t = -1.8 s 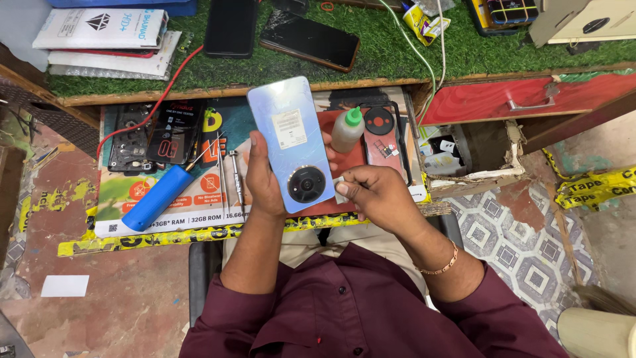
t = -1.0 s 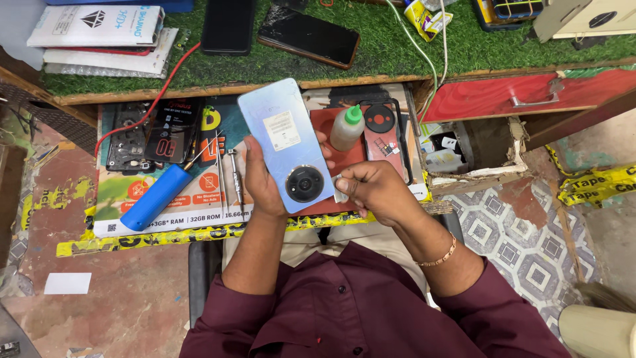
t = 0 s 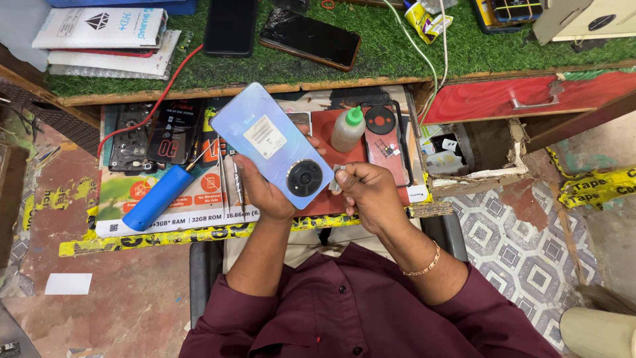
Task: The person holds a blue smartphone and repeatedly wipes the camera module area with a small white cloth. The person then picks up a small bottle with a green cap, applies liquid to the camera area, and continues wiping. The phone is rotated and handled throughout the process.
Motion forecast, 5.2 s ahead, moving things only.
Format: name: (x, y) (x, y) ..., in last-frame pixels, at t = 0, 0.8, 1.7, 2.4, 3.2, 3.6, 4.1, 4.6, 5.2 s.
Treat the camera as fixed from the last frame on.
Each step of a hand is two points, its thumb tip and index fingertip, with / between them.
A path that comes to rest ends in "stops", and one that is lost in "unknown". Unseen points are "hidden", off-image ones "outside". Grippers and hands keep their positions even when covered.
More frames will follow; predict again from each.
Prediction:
blue smartphone: (272, 145) (287, 144) (283, 146) (279, 142) (291, 145) (287, 145) (291, 143) (284, 143) (275, 143)
small thin metal blade: (337, 179) (342, 185) (341, 185) (339, 178) (340, 196) (338, 193) (339, 196) (335, 192) (333, 182)
left hand: (231, 162)/(282, 118) (246, 143)/(302, 122) (242, 155)/(298, 125) (237, 151)/(290, 119) (250, 140)/(303, 120) (245, 143)/(298, 120) (248, 141)/(304, 119) (243, 149)/(295, 120) (234, 159)/(280, 116)
right hand: (341, 172)/(336, 181) (340, 183)/(344, 194) (338, 180)/(346, 194) (342, 181)/(336, 194) (340, 195)/(349, 211) (339, 192)/(339, 208) (337, 194)/(343, 211) (333, 191)/(336, 207) (335, 183)/(336, 180)

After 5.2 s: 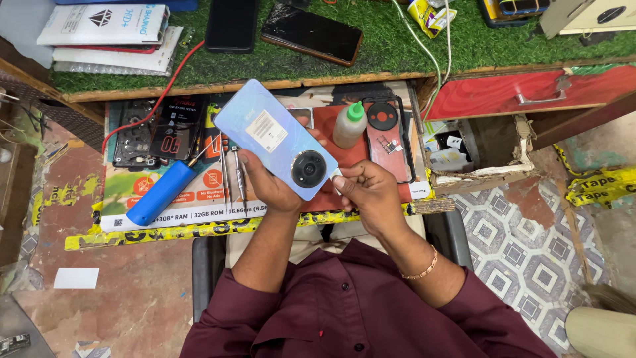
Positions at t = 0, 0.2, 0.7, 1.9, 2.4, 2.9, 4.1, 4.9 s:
blue smartphone: (276, 139) (277, 138) (280, 138) (298, 144) (292, 140) (284, 137) (298, 143) (298, 145)
small thin metal blade: (336, 178) (331, 183) (352, 166) (347, 166) (341, 178) (342, 181) (347, 197) (347, 198)
left hand: (236, 155)/(281, 112) (234, 153)/(288, 113) (238, 142)/(290, 110) (256, 138)/(312, 119) (249, 133)/(309, 117) (240, 143)/(296, 114) (259, 145)/(312, 120) (257, 151)/(307, 121)
right hand: (338, 180)/(339, 176) (330, 190)/(333, 192) (354, 167)/(352, 163) (348, 174)/(351, 171) (343, 184)/(345, 180) (343, 185)/(338, 190) (347, 195)/(349, 206) (347, 195)/(352, 210)

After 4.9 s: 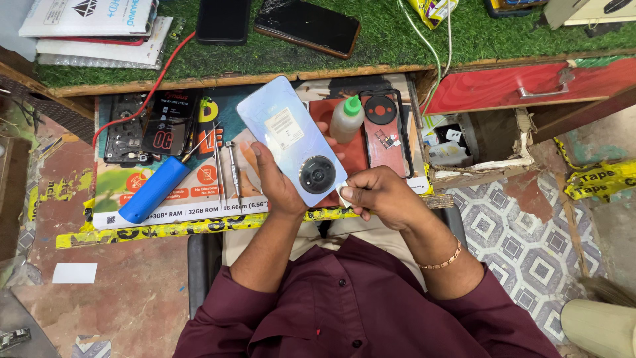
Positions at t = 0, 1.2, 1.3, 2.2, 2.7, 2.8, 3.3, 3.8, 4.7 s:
blue smartphone: (292, 140) (291, 141) (292, 141) (282, 142) (287, 142) (286, 141) (284, 146) (282, 147) (277, 148)
small thin metal blade: (344, 194) (339, 197) (339, 198) (336, 194) (336, 196) (335, 196) (333, 200) (332, 201) (328, 200)
left hand: (250, 147)/(301, 115) (249, 142)/(302, 116) (250, 142)/(304, 117) (240, 159)/(283, 116) (248, 152)/(295, 116) (247, 153)/(294, 116) (243, 160)/(290, 120) (241, 164)/(286, 122) (244, 174)/(279, 121)
right hand: (343, 191)/(348, 206) (340, 198)/(344, 209) (340, 199)/(343, 208) (336, 193)/(331, 204) (334, 194)/(331, 205) (335, 193)/(332, 204) (332, 198)/(332, 210) (330, 201)/(330, 212) (326, 198)/(325, 208)

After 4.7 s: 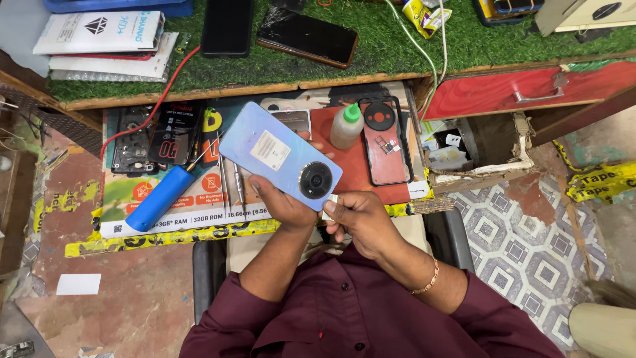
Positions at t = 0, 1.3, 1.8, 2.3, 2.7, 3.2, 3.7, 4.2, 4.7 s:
blue smartphone: (280, 155) (269, 150) (266, 155) (288, 176) (311, 172) (324, 226) stops
small thin metal blade: (330, 206) (325, 203) (325, 201) (335, 188) (344, 178) (356, 163) (360, 176) (357, 183) (354, 174)
left hand: (248, 181)/(282, 129) (230, 171)/(276, 123) (240, 189)/(277, 131) (281, 225)/(294, 132) (279, 246)/(287, 138) (299, 164)/(358, 189) (305, 173)/(350, 196) (306, 177)/(350, 201) (290, 178)/(351, 182)
right hand: (328, 204)/(327, 215) (331, 202)/(330, 214) (333, 197)/(331, 209) (337, 191)/(332, 205) (369, 158)/(353, 157) (364, 168)/(354, 177) (364, 180)/(364, 177) (363, 188)/(364, 184) (362, 180)/(366, 178)

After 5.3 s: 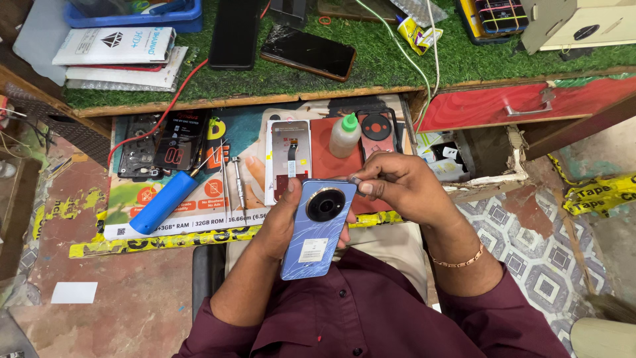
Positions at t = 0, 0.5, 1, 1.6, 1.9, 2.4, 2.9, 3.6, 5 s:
left hand: (290, 179)/(346, 188) (279, 174)/(348, 198) (276, 175)/(343, 198) (271, 174)/(340, 179) (265, 175)/(338, 174) (263, 172)/(334, 183) (266, 170)/(333, 176) (268, 174)/(337, 170) (272, 170)/(340, 164)
right hand: (362, 188)/(360, 183) (355, 185)/(352, 176) (356, 186)/(348, 171) (355, 187)/(347, 170) (349, 188)/(343, 170) (351, 188)/(341, 171) (350, 191)/(341, 172) (354, 190)/(348, 180) (356, 180)/(351, 175)

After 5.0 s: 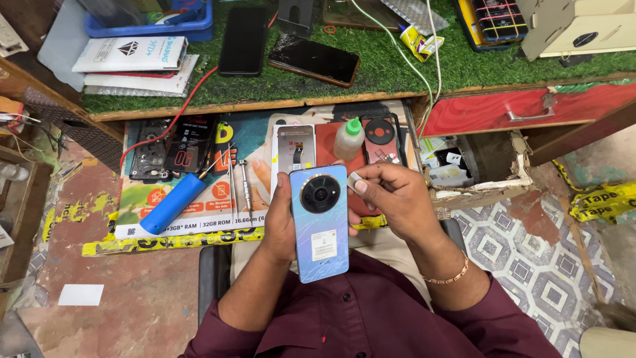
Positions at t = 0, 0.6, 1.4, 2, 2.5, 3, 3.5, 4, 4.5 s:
blue smartphone: (320, 224) (321, 226) (314, 210) (320, 210) (320, 210) (321, 212) (320, 215) stops
left hand: (276, 172)/(342, 167) (278, 173)/(343, 168) (257, 190)/(321, 155) (272, 205)/(321, 160) (279, 209)/(320, 166) (277, 201)/(328, 170) (274, 203)/(324, 173) (273, 202)/(321, 181) (271, 201)/(313, 176)
right hand: (358, 183)/(353, 178) (369, 188)/(366, 190) (351, 191)/(356, 179) (348, 189)/(356, 181) (348, 189)/(356, 181) (352, 188)/(356, 183) (354, 191)/(358, 188) (351, 191)/(354, 190) (350, 191)/(353, 190)

